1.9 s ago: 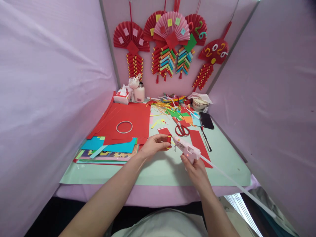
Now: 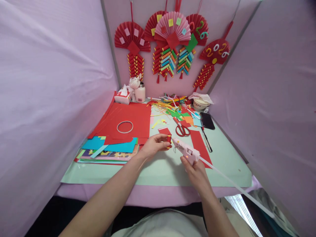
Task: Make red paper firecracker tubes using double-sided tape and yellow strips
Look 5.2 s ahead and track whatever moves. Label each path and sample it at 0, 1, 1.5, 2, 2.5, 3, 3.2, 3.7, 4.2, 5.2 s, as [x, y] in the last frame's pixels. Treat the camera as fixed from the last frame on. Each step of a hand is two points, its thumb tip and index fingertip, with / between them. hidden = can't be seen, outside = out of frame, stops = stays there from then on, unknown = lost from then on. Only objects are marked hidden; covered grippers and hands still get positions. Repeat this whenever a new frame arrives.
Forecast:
pink hot glue gun: [189, 152] [191, 152] [191, 152] [190, 153] [219, 147] [232, 146] [228, 146] [226, 149] stops
red paper tube with yellow bands: [169, 141] [170, 141] [170, 141] [169, 141] [170, 141] [171, 142] [171, 142] [178, 138] [196, 134] [195, 133]
left hand: [172, 144]/[170, 138] [171, 141]/[171, 137] [171, 141]/[171, 137] [170, 141]/[170, 136] [170, 141]/[170, 138] [172, 143]/[170, 139] [172, 143]/[170, 139] [180, 140]/[177, 137] [196, 137]/[196, 134] [196, 133]/[195, 134]
right hand: [182, 157]/[180, 159] [184, 158]/[180, 160] [184, 157]/[181, 157] [185, 159]/[187, 168] [213, 151]/[209, 153] [229, 150]/[228, 151] [227, 149]/[231, 152] [211, 149]/[208, 145] [201, 155]/[196, 149] [199, 159]/[194, 153]

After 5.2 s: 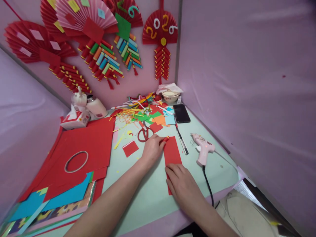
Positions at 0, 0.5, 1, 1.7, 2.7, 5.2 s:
red paper tube with yellow bands: [165, 140] [165, 140] [165, 140] [164, 140] [164, 140] [154, 159]
long red paper rectangle: [173, 159] [173, 159] [173, 159] [173, 159] [174, 166] [143, 177]
left hand: [165, 141]/[166, 140] [165, 141]/[166, 141] [165, 142]/[166, 141] [161, 144]/[164, 140] [162, 143]/[165, 141] [149, 158]/[155, 158]
right hand: [170, 177]/[163, 171] [170, 177]/[163, 171] [170, 178]/[163, 171] [170, 179]/[164, 173] [173, 159]/[167, 152] [161, 112]/[164, 109]

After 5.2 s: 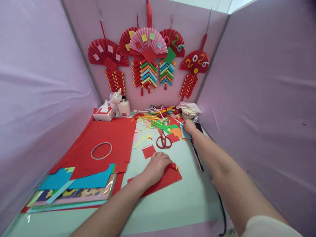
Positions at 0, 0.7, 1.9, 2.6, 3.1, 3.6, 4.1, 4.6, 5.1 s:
red paper tube with yellow bands: [174, 166] [175, 167] [174, 170] [175, 170] [173, 169] [172, 158] [170, 161] [174, 159] [174, 159]
long red paper rectangle: [159, 180] [160, 180] [160, 181] [160, 181] [159, 182] [175, 190] [190, 185] [181, 185] [184, 188]
white pen-like stick: [180, 122] [189, 178] [182, 174] [183, 173] [202, 182] [184, 128] [182, 133] stops
left hand: [170, 163]/[174, 165] [168, 162]/[173, 165] [169, 165]/[174, 167] [170, 165]/[174, 166] [167, 163]/[174, 162] [167, 160]/[170, 159] [167, 166]/[169, 161] [162, 164]/[165, 159] [158, 170]/[159, 171]
right hand: [181, 125]/[183, 123] [207, 189]/[197, 181] [187, 177]/[179, 174] [186, 178]/[180, 173] [218, 190]/[206, 184] [187, 131]/[187, 127] [185, 158]/[177, 154] [180, 176]/[177, 168] [183, 166]/[179, 160]

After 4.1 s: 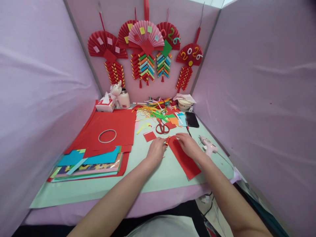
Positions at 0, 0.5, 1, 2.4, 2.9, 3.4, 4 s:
long red paper rectangle: [184, 158] [177, 160] [180, 161] [176, 160] stops
small red paper square with tape: [150, 136] [150, 136] [150, 136] [150, 136] [150, 136] [148, 129] [151, 143]
left hand: [165, 146]/[167, 143] [161, 144]/[163, 140] [158, 149]/[159, 150] [149, 142]/[146, 137] [148, 144]/[147, 143] [145, 137]/[143, 131] [150, 139]/[150, 140]
right hand: [180, 139]/[174, 136] [176, 152]/[174, 148] [178, 146]/[176, 141] [194, 143]/[190, 140] [159, 135]/[156, 136] [154, 129]/[152, 128] [166, 138]/[163, 135]

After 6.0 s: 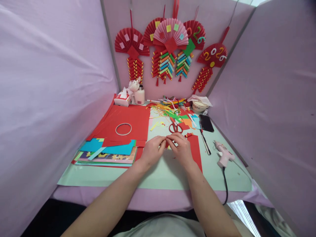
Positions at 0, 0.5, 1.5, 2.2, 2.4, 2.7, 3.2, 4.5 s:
small red paper square with tape: [166, 142] [167, 142] [167, 143] [166, 143] [166, 142] [166, 142] [163, 138] [155, 132]
left hand: [165, 142]/[170, 141] [165, 143]/[169, 145] [165, 143]/[170, 144] [164, 140]/[167, 140] [164, 140]/[167, 140] [165, 142]/[169, 141] [159, 136]/[160, 136] [150, 130]/[150, 130]
right hand: [169, 139]/[165, 138] [169, 140]/[166, 140] [169, 141]/[168, 142] [171, 138]/[168, 138] [169, 139]/[166, 140] [169, 140]/[168, 142] [178, 136]/[177, 136] [178, 133]/[173, 128]

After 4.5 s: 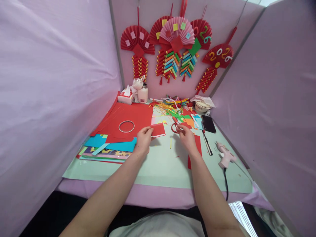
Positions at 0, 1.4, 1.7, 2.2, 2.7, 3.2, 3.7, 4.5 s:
small red paper square with tape: [158, 130] [153, 126] [155, 128] [158, 130] [166, 137] stops
thin yellow paper strip: [171, 145] [171, 145] [170, 144] [168, 139] [165, 133] stops
left hand: [154, 128]/[153, 128] [149, 125]/[148, 125] [151, 127]/[151, 127] [153, 128]/[154, 128] [163, 136]/[166, 134] [164, 137]/[167, 134] stops
right hand: [181, 133]/[176, 127] [173, 141]/[167, 140] [173, 147]/[168, 148] [173, 142]/[171, 144] [168, 132]/[167, 134] [168, 133]/[168, 136] stops

